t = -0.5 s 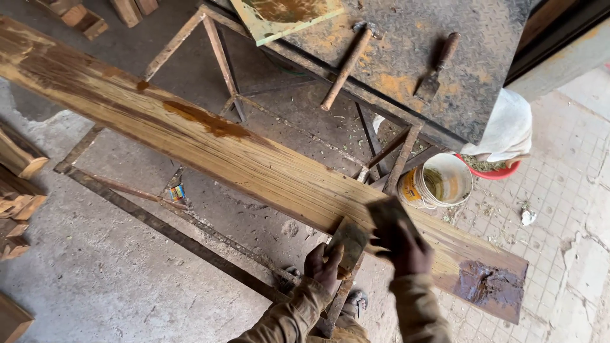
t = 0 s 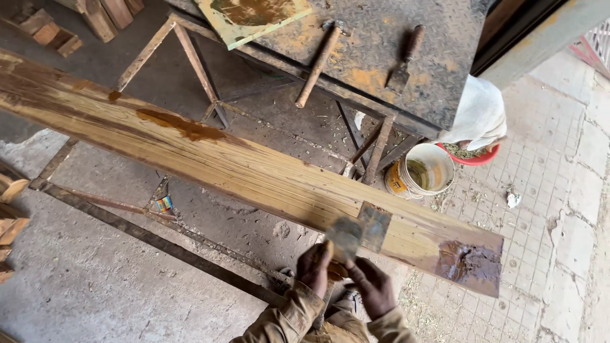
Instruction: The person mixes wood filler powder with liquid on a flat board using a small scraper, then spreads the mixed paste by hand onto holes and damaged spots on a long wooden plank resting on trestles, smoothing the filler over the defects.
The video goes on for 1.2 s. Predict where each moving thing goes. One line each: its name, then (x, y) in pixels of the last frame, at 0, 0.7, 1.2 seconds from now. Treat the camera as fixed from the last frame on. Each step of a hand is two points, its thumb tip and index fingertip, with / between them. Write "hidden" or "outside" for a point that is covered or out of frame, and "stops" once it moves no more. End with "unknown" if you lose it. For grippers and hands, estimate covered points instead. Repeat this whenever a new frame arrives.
dull metal scraper plate: (344, 238) (365, 251) (381, 261)
bluish stained metal scraper plate: (373, 227) (367, 234) (356, 237)
left hand: (326, 242)/(334, 255) (366, 242)/(361, 253) (353, 249)/(351, 251)
right hand: (352, 263)/(348, 265) (405, 265)/(407, 262) (393, 273)/(380, 253)

